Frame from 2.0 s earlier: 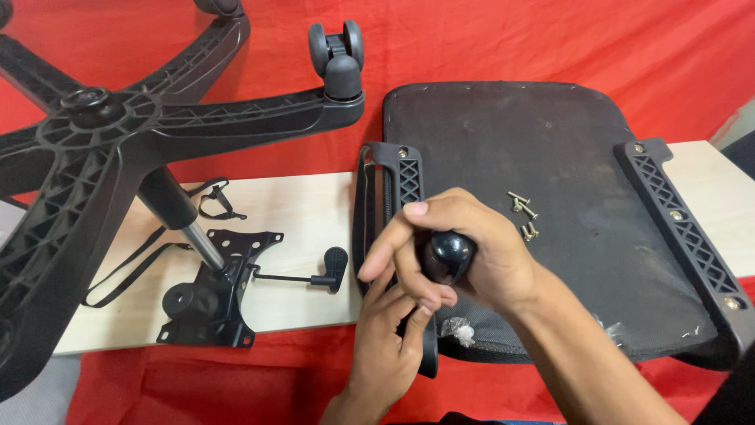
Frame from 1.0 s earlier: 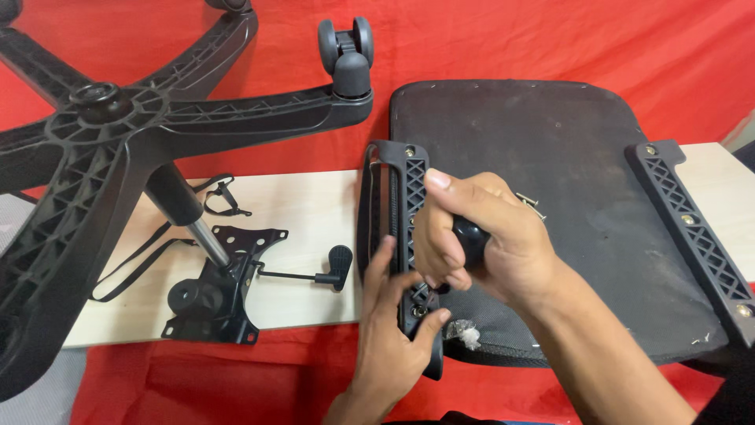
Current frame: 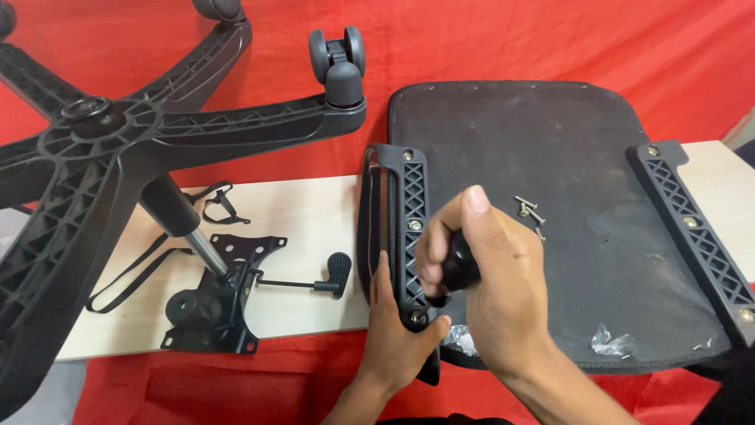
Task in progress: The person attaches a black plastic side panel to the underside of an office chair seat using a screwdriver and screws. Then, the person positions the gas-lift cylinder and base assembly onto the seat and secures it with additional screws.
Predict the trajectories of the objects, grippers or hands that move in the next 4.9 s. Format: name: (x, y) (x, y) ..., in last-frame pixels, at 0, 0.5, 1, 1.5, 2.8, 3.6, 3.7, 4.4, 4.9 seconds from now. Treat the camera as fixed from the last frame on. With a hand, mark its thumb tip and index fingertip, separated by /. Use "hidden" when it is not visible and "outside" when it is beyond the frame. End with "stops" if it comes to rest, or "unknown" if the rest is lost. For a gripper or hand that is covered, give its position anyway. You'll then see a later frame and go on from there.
black-handled screwdriver: (458, 266) (436, 242) (447, 276) (465, 252) (550, 181) (573, 154) (563, 155) (579, 153) (562, 162)
small thin screws: hidden hidden hidden hidden hidden (558, 178) (559, 183) (418, 144) (348, 228)
left hand: (449, 321)/(382, 253) (447, 320)/(381, 255) (441, 321)/(379, 254) (441, 318)/(375, 257) (540, 202)/(540, 197) (529, 181)/(531, 175) (528, 186)/(530, 181) (345, 186)/(333, 180) (307, 249)/(310, 256)
right hand: (482, 199)/(441, 252) (416, 244)/(413, 220) (449, 293)/(479, 270) (443, 253)/(476, 250) (552, 222)/(569, 222) (544, 200)/(562, 202) (543, 204)/(553, 205) (543, 197)/(558, 200) (531, 205)/(547, 208)

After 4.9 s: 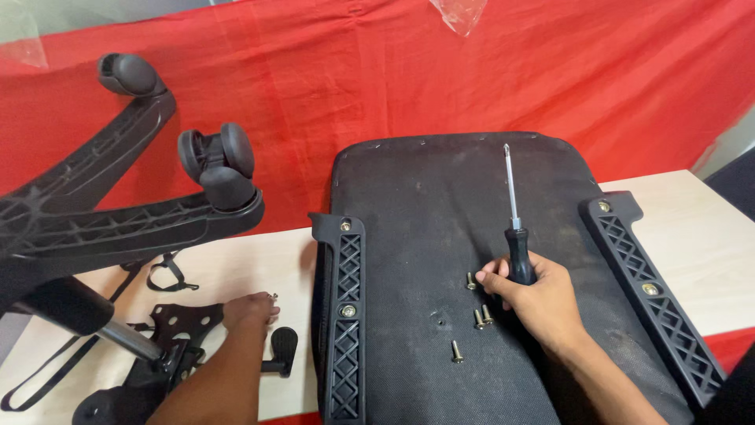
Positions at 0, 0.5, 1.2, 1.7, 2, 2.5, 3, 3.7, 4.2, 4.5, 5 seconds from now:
black-handled screwdriver: (517, 231) (524, 235) (532, 241) (511, 249) (519, 246) (538, 246) (565, 233) (745, 184) outside (740, 147) (711, 155)
chair base with gas-lift cylinder and mounting plate: (65, 305) (65, 305) (65, 305) (117, 270) (93, 275) (63, 150) (285, 28) (536, 17) (576, 45) (567, 47) (565, 51)
left hand: (267, 295)/(270, 303) (268, 298)/(265, 293) (216, 280)/(205, 283) (89, 222)/(63, 234) (56, 223)/(28, 235) (19, 47)/outside outside outside outside outside outside
right hand: (482, 278)/(498, 283) (486, 278)/(502, 286) (498, 273)/(509, 287) (491, 273)/(505, 293) (494, 273)/(504, 289) (514, 275)/(528, 296) (533, 263)/(546, 277) (683, 203)/(682, 224) (737, 168)/(747, 206) (697, 168)/(705, 205) (679, 172)/(682, 204)

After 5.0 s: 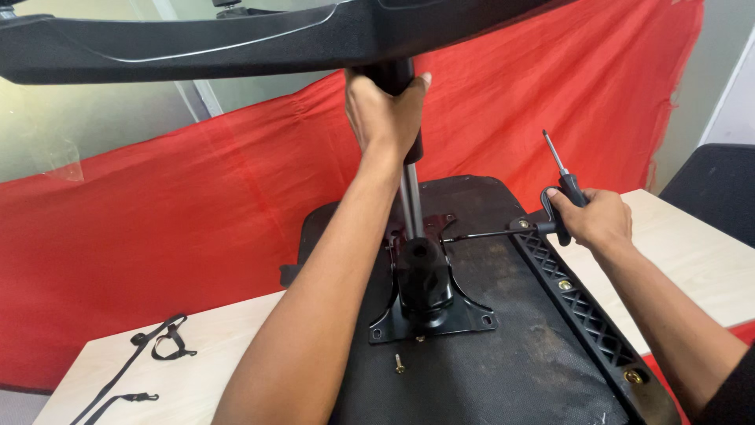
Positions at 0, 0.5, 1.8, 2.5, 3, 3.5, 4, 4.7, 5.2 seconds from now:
black-handled screwdriver: (566, 177) (532, 164) (425, 113) (401, 99) (382, 108) (365, 117) (363, 131) (484, 291) (483, 293)
chair base with gas-lift cylinder and mounting plate: (403, 124) (388, 123) (442, 91) (428, 105) (394, 124) (383, 129) (385, 131) (388, 145) (389, 145)
bunch of brass bolts: (407, 353) (407, 353) (372, 374) (347, 367) (339, 367) (347, 359) (346, 363) hidden hidden
left hand: (423, 76)/(378, 59) (392, 117)/(391, 131) (401, 346)/(392, 299) (359, 369)/(358, 358) (363, 372)/(350, 349) (380, 370)/(359, 334) (378, 369)/(363, 338) (357, 344)/(359, 342) (355, 345)/(359, 341)
right hand: (549, 193)/(565, 218) (494, 190)/(515, 200) (411, 155)/(427, 150) (400, 175)/(416, 168) (379, 190)/(394, 173) (379, 196)/(390, 183) (376, 206)/(400, 197) (482, 319)/(487, 322) (481, 321)/(489, 323)

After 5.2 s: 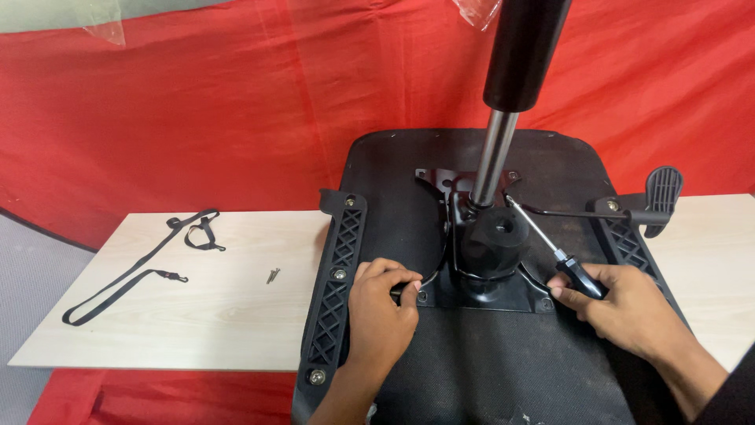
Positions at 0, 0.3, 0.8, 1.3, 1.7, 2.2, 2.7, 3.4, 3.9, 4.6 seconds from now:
black-handled screwdriver: (564, 261) (565, 260) (560, 259) (563, 257) (567, 258) (572, 255) (581, 255) (577, 253) (557, 260) (559, 258)

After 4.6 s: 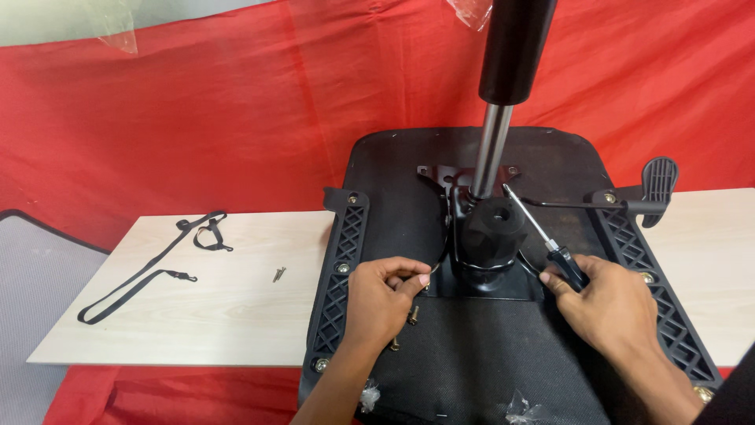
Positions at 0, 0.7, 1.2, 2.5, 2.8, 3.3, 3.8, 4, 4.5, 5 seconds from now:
black-handled screwdriver: (556, 250) (555, 250) (557, 251) (529, 239) (510, 247) (464, 212) (446, 204) (449, 201) (452, 196) (443, 195)
chair base with gas-lift cylinder and mounting plate: (514, 54) (512, 49) (512, 47) (498, 56) stops
right hand: (545, 281)/(560, 272) (544, 278)/(558, 273) (545, 281)/(559, 274) (549, 245)/(577, 207) (502, 237)/(527, 204) (455, 213)/(466, 154) (435, 210)/(440, 142) (438, 207)/(443, 136) (440, 203)/(445, 133) (427, 206)/(429, 137)

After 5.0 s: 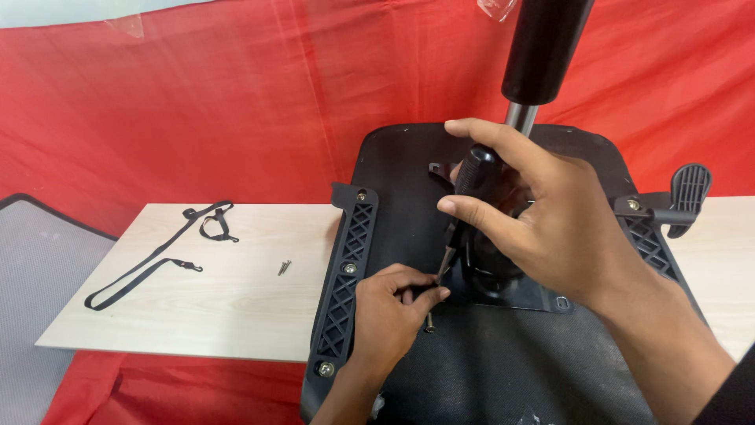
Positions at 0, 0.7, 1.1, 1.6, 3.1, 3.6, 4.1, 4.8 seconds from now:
black-handled screwdriver: (465, 201) (459, 204) (452, 203) (446, 212) (434, 218) (424, 214) (433, 218) (417, 213)
right hand: (447, 211)/(452, 136) (445, 201)/(439, 131) (433, 205)/(435, 147) (437, 185)/(436, 149) (416, 187)/(427, 160) (408, 180)/(411, 163) (407, 190)/(417, 165) (428, 190)/(428, 152)

